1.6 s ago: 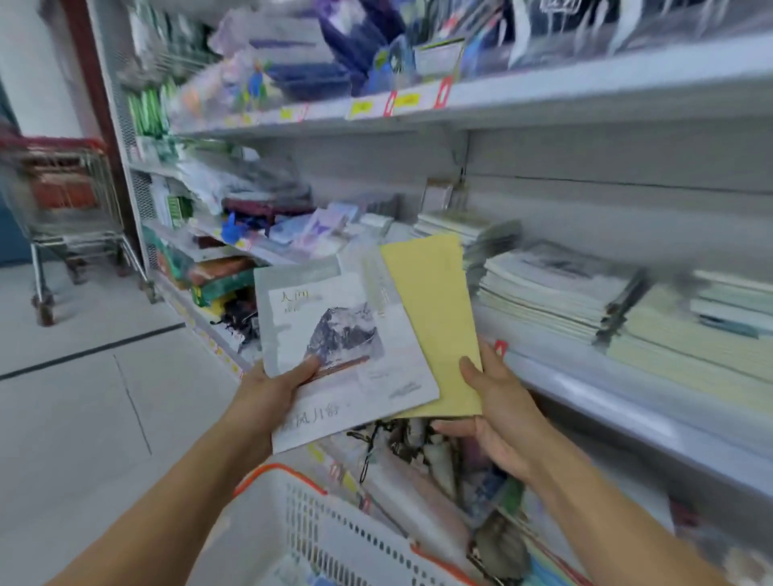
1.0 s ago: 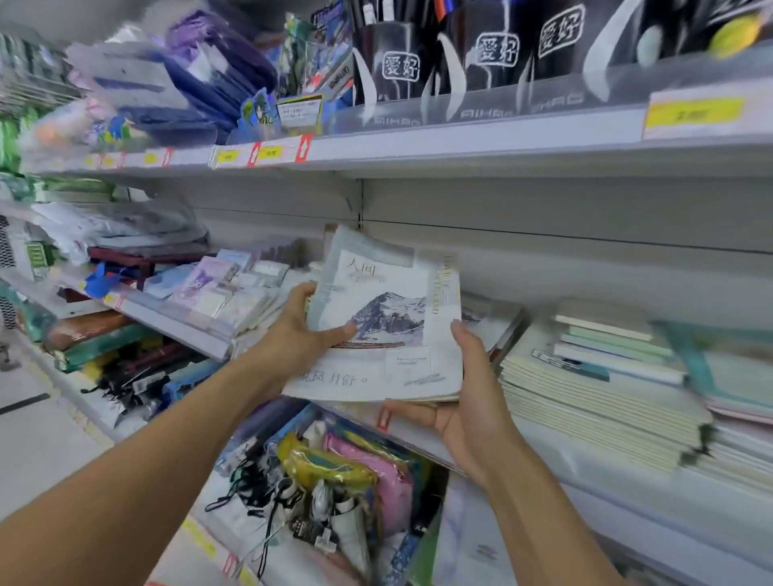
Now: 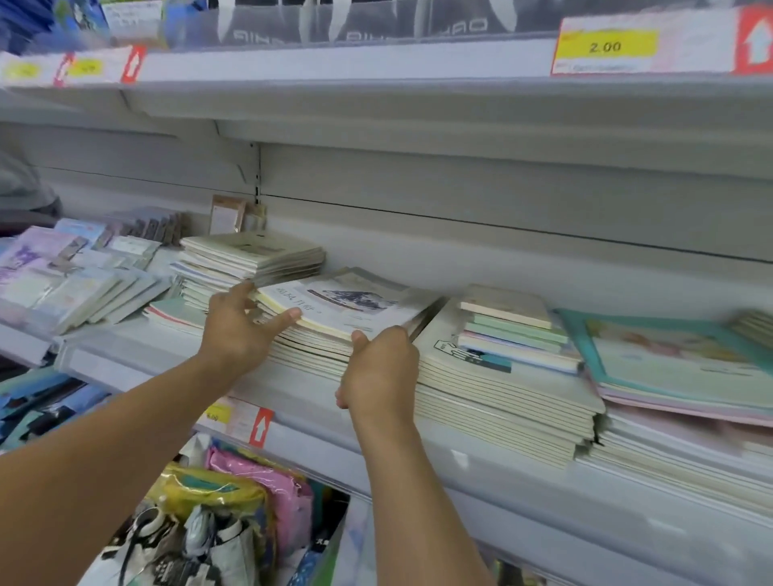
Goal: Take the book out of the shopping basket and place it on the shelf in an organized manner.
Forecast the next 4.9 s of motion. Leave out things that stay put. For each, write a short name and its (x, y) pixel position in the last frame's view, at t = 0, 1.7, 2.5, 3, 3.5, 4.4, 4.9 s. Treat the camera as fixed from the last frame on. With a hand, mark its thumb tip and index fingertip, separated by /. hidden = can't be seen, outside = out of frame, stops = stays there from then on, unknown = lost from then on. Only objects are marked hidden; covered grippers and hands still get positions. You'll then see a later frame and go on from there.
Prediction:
blue-bordered cartoon notebook: hidden outside outside outside outside (273, 404) hidden
pale grey notebook with small drawing: hidden hidden outside outside outside (206, 278) (345, 299)
left hand: (298, 309)/(261, 283) outside outside outside outside (127, 295)/(154, 273) (295, 288)/(285, 292)
right hand: (363, 336)/(384, 336) outside outside outside outside (311, 333)/(294, 309) (332, 321)/(368, 326)

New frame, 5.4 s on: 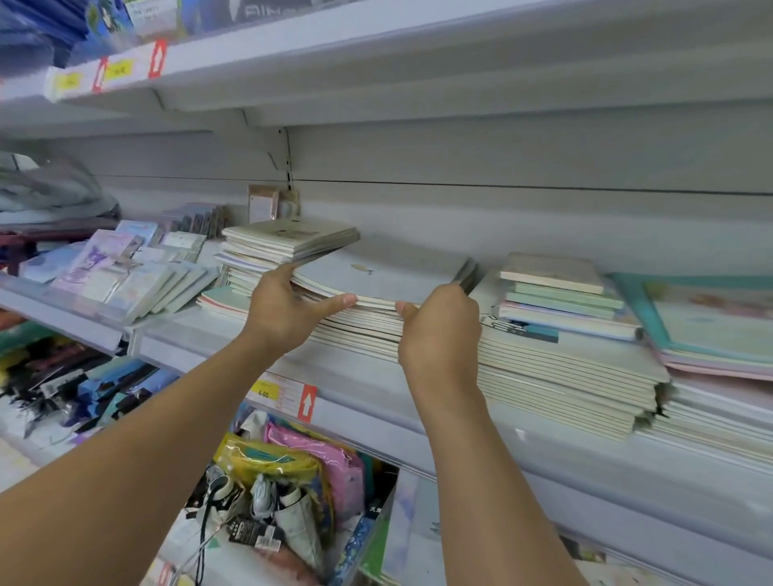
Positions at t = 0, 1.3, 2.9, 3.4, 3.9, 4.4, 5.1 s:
right hand: (406, 303)/(421, 318) (401, 307)/(415, 315) outside outside outside outside outside

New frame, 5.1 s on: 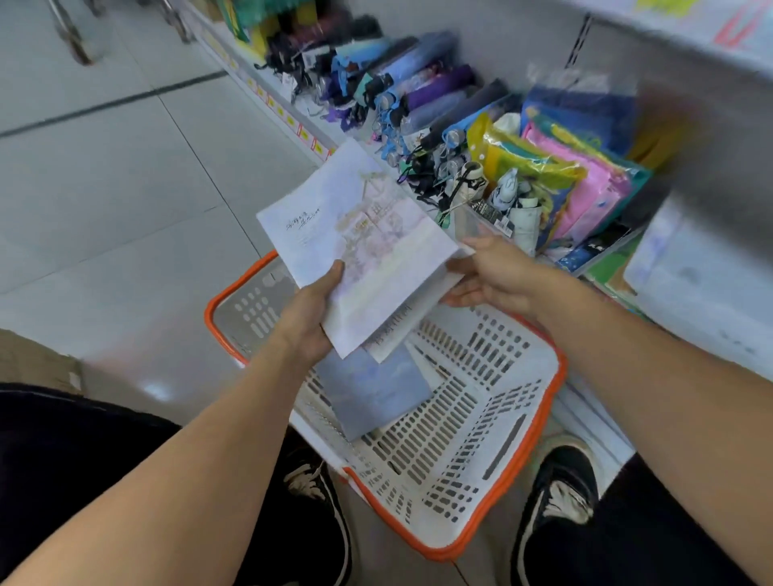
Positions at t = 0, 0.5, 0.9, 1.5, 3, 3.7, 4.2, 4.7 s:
lilac notebook with house illustration: (358, 244) outside hidden outside outside hidden hidden hidden
cream notebook with brown stripe: (413, 308) outside outside hidden hidden hidden hidden hidden
blue notebook with cloud pattern: (372, 387) (372, 387) (372, 387) (372, 387) (372, 387) (372, 387) (356, 342) (367, 334)
left hand: (344, 266)/(351, 262) outside outside outside outside (378, 321)/(378, 325) (375, 361)/(366, 379) (354, 364)/(357, 364)
right hand: (444, 264)/(433, 256) outside outside outside outside (420, 334)/(441, 345) (406, 385)/(408, 387) (402, 363)/(403, 365)

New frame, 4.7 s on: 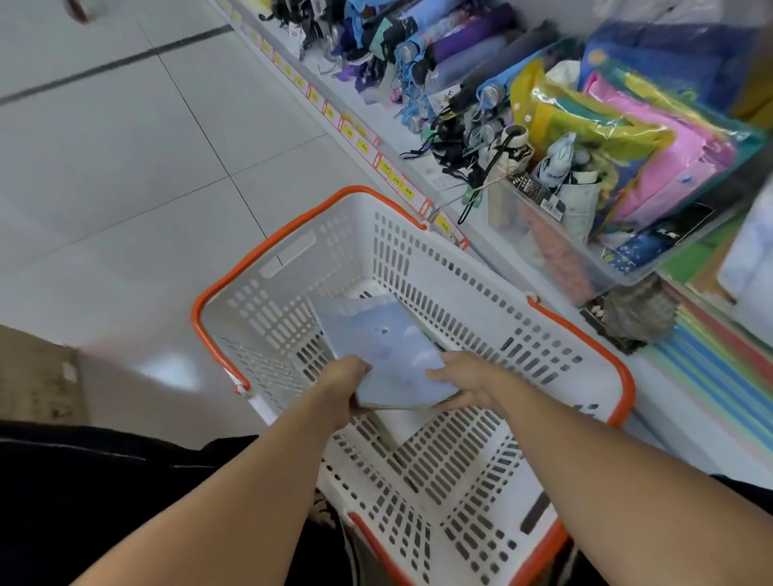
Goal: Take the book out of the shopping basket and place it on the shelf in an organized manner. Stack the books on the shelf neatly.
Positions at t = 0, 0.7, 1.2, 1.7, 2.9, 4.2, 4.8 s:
blue notebook with cloud pattern: (380, 353) (334, 348) (361, 310) hidden hidden hidden outside
glossy white notebook: (405, 423) (400, 373) (403, 380) hidden hidden hidden hidden
left hand: (367, 371)/(371, 371) (316, 360)/(314, 334) (321, 337)/(333, 323) outside unknown
right hand: (423, 368)/(423, 368) (438, 413)/(455, 395) (433, 331)/(420, 315) outside unknown

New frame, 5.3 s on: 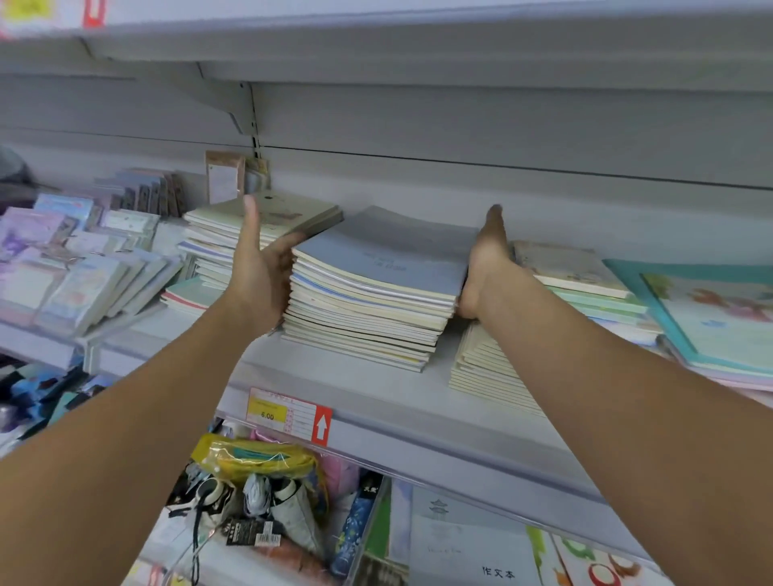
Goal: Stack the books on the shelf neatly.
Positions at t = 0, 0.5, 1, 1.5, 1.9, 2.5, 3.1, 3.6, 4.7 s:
stack of large notebooks: (368, 314) (371, 317) (371, 315) (364, 317) (367, 312) (373, 309) (372, 314) (385, 325) (383, 325)
thin pile of mint notebooks with red spine: (193, 296) (193, 296) (193, 296) (193, 296) (193, 296) (193, 296) (193, 296) (193, 296) (232, 304)
left hand: (278, 199)/(320, 226) (346, 295)/(324, 238) (347, 312)/(336, 292) (341, 311)/(330, 288) (334, 357)/(321, 303) (337, 352)/(322, 302) (295, 229)/(311, 269) (299, 235)/(317, 263) (230, 322)/(177, 300)
right hand: (479, 194)/(445, 243) (387, 319)/(432, 274) (396, 325)/(439, 270) (368, 274)/(397, 285) (370, 354)/(417, 340) (375, 329)/(420, 318) (465, 265)/(452, 285) (452, 285)/(460, 293) (267, 327)/(308, 287)

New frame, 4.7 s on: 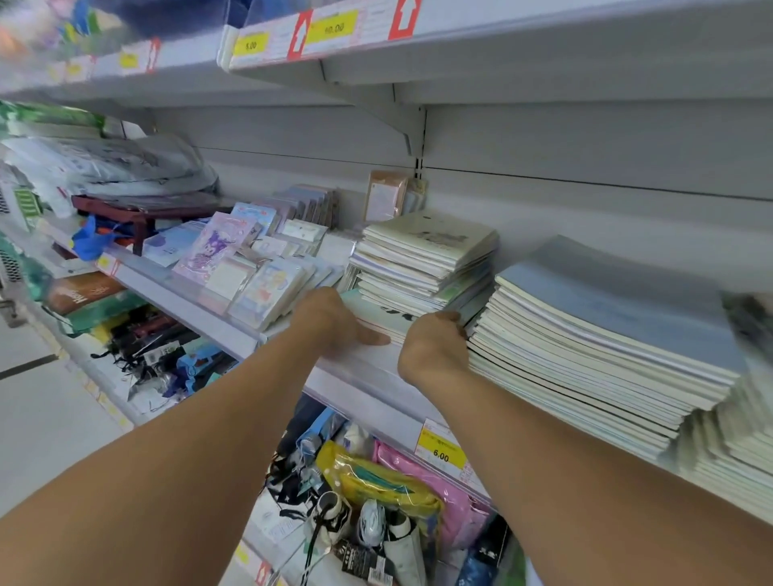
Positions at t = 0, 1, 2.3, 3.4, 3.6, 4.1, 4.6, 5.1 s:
thin pile of mint notebooks with red spine: (386, 320) (386, 320) (389, 323) (389, 323) (389, 323) (387, 322) (404, 334) (404, 334)
left hand: (388, 339)/(337, 309) (368, 335)/(347, 310) (357, 325)/(348, 306) (361, 334)/(354, 302) (361, 335)/(355, 305) (371, 336)/(354, 310) (397, 316)/(367, 285) (397, 312)/(374, 289)
right hand: (421, 349)/(466, 314) (426, 356)/(433, 351) (429, 349)/(428, 347) (436, 358)/(444, 336) (439, 360)/(446, 335) (443, 349)/(486, 287) (427, 313)/(466, 297) (453, 317)/(463, 304)

